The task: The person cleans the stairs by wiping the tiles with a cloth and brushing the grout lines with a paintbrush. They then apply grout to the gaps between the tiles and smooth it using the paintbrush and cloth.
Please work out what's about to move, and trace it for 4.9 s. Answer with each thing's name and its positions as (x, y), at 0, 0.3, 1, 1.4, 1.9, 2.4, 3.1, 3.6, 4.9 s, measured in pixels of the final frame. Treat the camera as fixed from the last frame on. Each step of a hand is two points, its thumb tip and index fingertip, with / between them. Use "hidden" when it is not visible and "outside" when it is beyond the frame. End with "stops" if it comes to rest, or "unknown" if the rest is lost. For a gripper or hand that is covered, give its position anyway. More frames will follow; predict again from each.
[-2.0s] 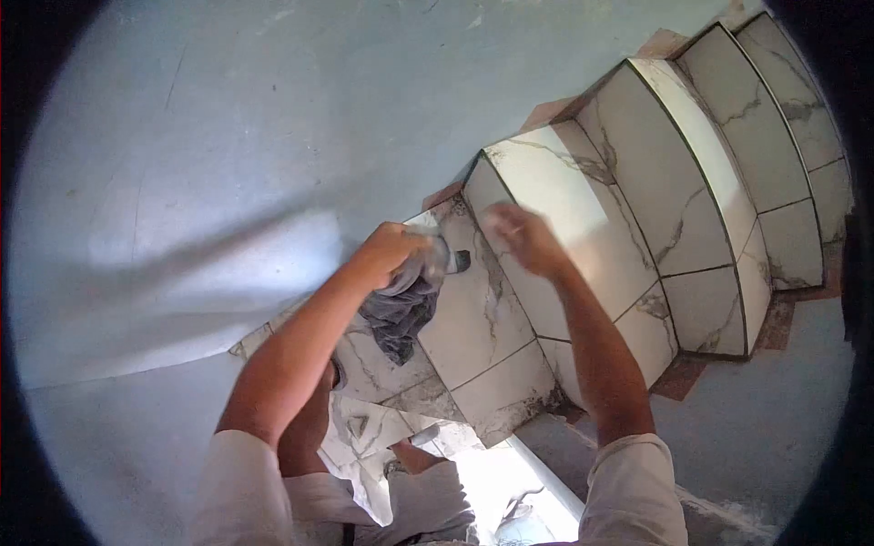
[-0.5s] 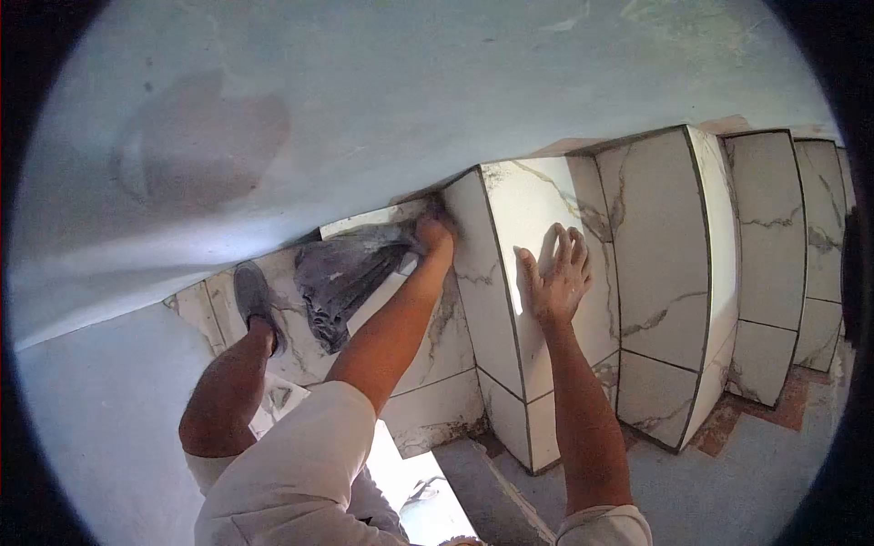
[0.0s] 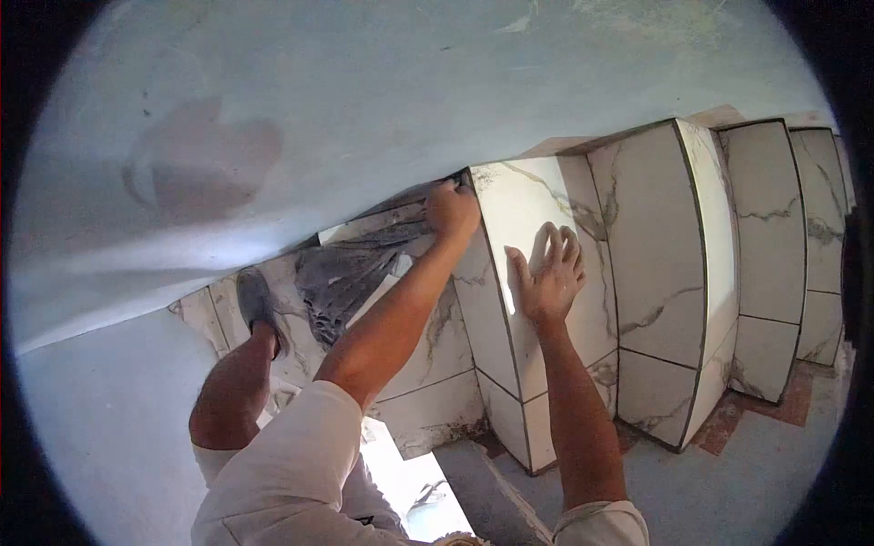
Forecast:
gray cloth: (350, 273) (347, 281) (349, 277) (347, 273) (344, 270) (346, 272) (334, 251) stops
left hand: (461, 184)/(458, 186) (444, 212)/(441, 208) (456, 193)/(450, 184) (448, 215)/(446, 200) (462, 207)/(462, 196) (436, 216)/(432, 207) (413, 221)/(408, 220) (428, 238)/(422, 238) (421, 215)/(419, 212)

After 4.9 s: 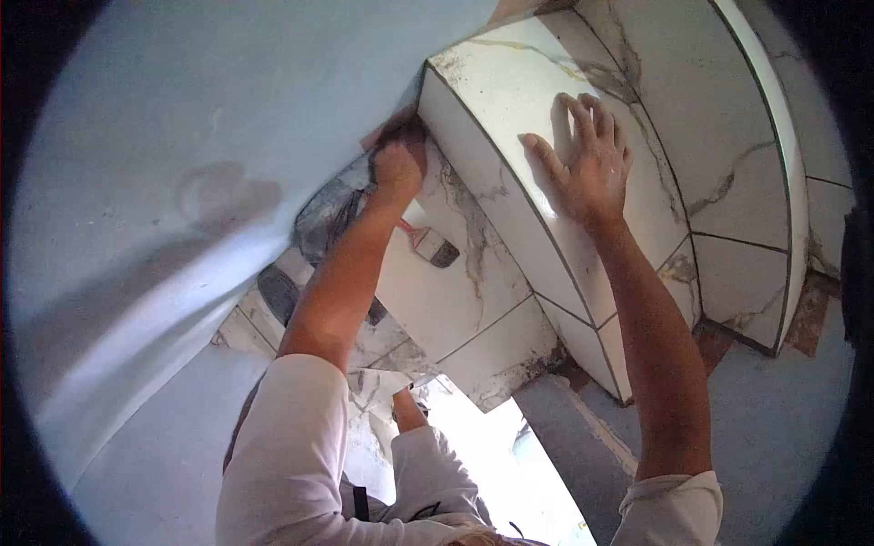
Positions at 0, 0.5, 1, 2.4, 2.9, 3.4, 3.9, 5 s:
gray cloth: (332, 213) (344, 225) (350, 240) (287, 376) stops
red-handled paintbrush: (426, 242) (426, 242) (426, 242) (340, 219) (386, 161) (440, 215) (453, 238) (340, 208)
left hand: (411, 141)/(408, 139) (441, 199)/(438, 194) (460, 238)/(460, 229) unknown
right hand: (526, 142)/(570, 98) (524, 139)/(573, 97) (528, 140)/(575, 97) (354, 211)/(352, 195) (390, 156)/(388, 148) (431, 211)/(435, 203) (444, 228)/(448, 212) (331, 205)/(335, 205)

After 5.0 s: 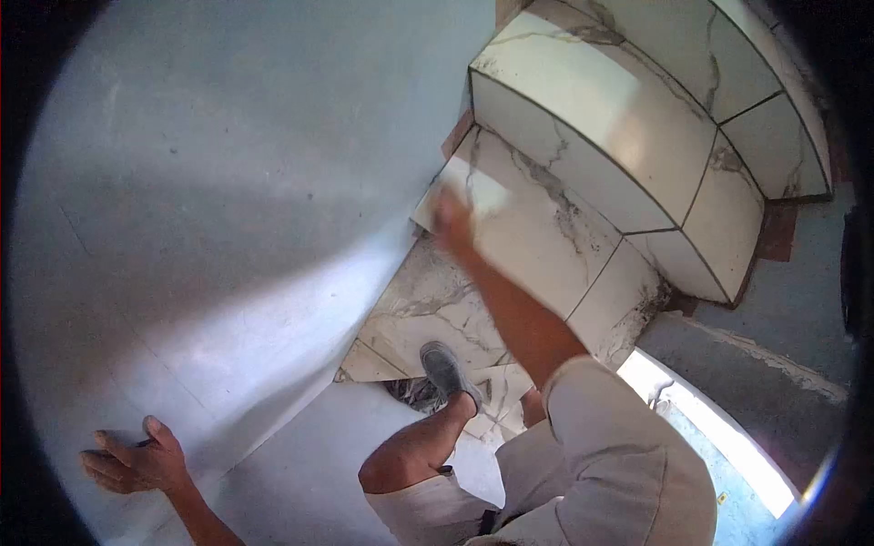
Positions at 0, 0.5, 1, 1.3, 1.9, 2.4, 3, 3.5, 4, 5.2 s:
red-handled paintbrush: (441, 202) (400, 270) (398, 275) (495, 304) (514, 286) (585, 296) (580, 248) (612, 276) (631, 273) (665, 307)
left hand: (145, 412)/(91, 422) (142, 416)/(92, 425) (144, 414)/(91, 419) (143, 410)/(91, 421) (139, 408)/(88, 416) (136, 405)/(89, 410) (452, 249)/(452, 225) (560, 262)/(575, 228) (570, 249)/(577, 215) (566, 244)/(573, 210)
right hand: (431, 207)/(434, 207) (402, 261)/(405, 259) (394, 276)/(393, 264) (489, 310)/(490, 304) (511, 296)/(514, 289) (582, 292)/(582, 283) (580, 249)/(581, 243) (623, 281)/(625, 277) (636, 269)/(640, 268) (679, 290)/(674, 299)

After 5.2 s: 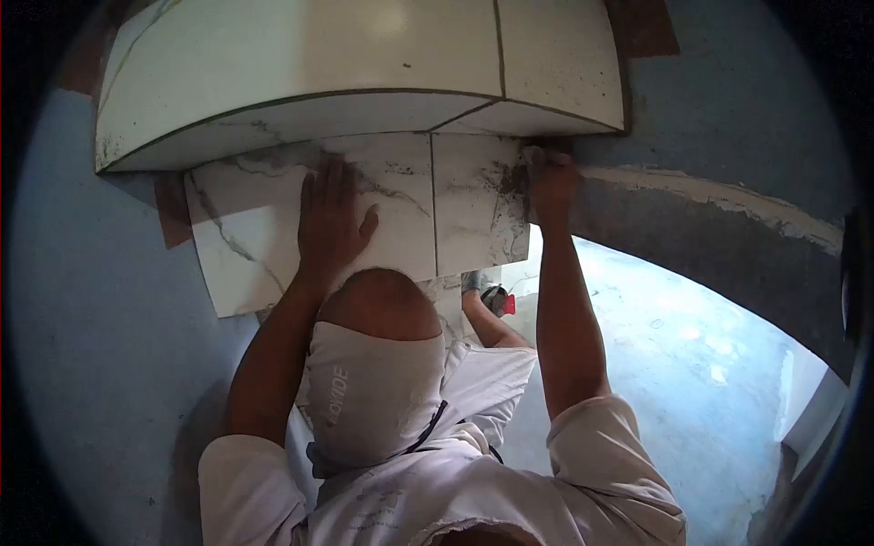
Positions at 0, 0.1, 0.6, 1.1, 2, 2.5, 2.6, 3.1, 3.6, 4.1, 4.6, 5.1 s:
red-handled paintbrush: (534, 164) (543, 161) (530, 173) (517, 174) (532, 170) (534, 233) (532, 250) (520, 185) (460, 167) (400, 204) (512, 182) (446, 211)
right hand: (542, 147)/(541, 157) (549, 148)/(549, 157) (528, 159)/(542, 155) (524, 174)/(527, 169) (539, 175)/(538, 176) (536, 234)/(540, 224) (539, 248)/(543, 238) (531, 188)/(533, 177) (470, 167)/(468, 157) (410, 219)/(405, 201) (513, 191)/(514, 182) (454, 231)/(454, 220)

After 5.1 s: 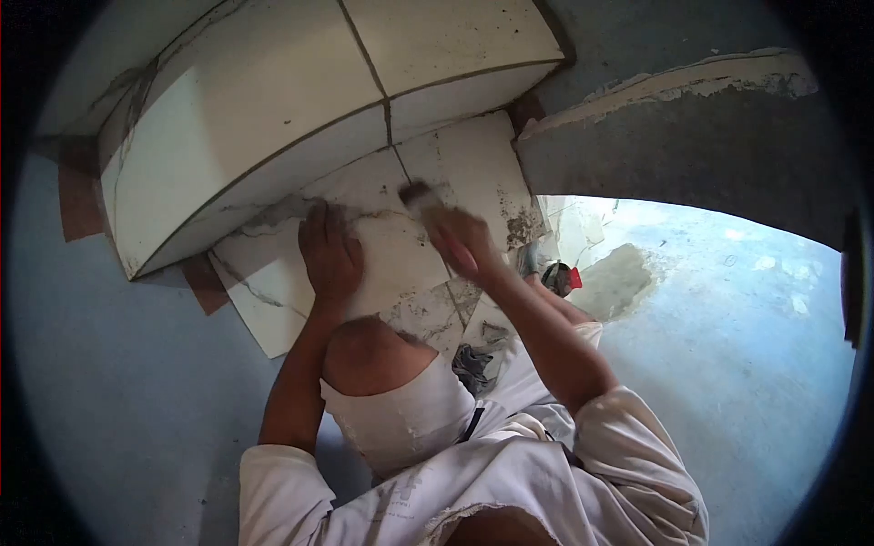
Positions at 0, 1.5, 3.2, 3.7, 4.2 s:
red-handled paintbrush: (430, 213) (514, 285) (488, 266) (470, 221) (470, 221)
left hand: (351, 233)/(333, 205) (326, 72)/(299, 34) (713, 114)/(723, 26) unknown
right hand: (435, 231)/(431, 220) (512, 288)/(509, 281) (525, 287)/(523, 284) unknown

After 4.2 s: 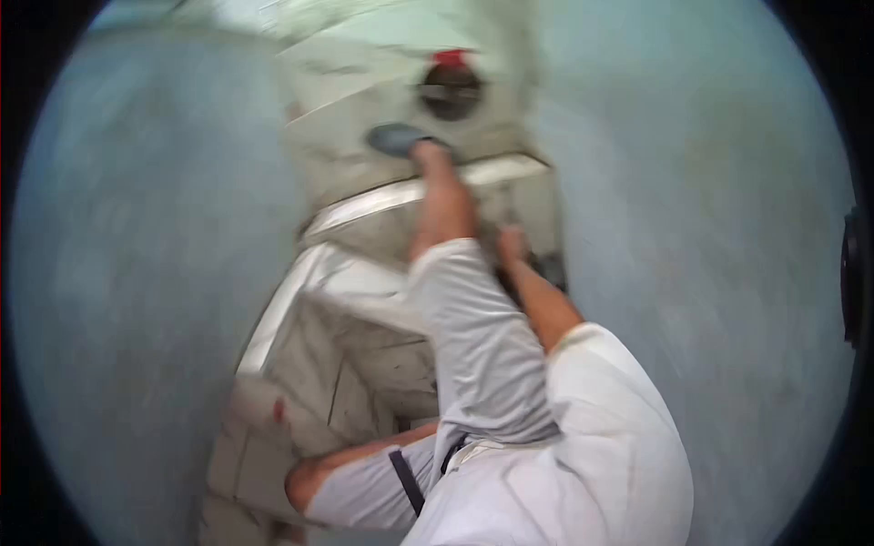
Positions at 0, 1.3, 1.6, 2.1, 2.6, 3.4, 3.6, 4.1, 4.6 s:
left hand: outside (268, 500)/(243, 512) stops
right hand: (497, 230)/(500, 227) (215, 411)/(194, 397) (227, 414)/(204, 403) (216, 414)/(200, 396) (195, 404)/(186, 387) (195, 413)/(185, 390) (199, 412)/(185, 390) (199, 410)/(185, 389) (196, 417)/(179, 400)

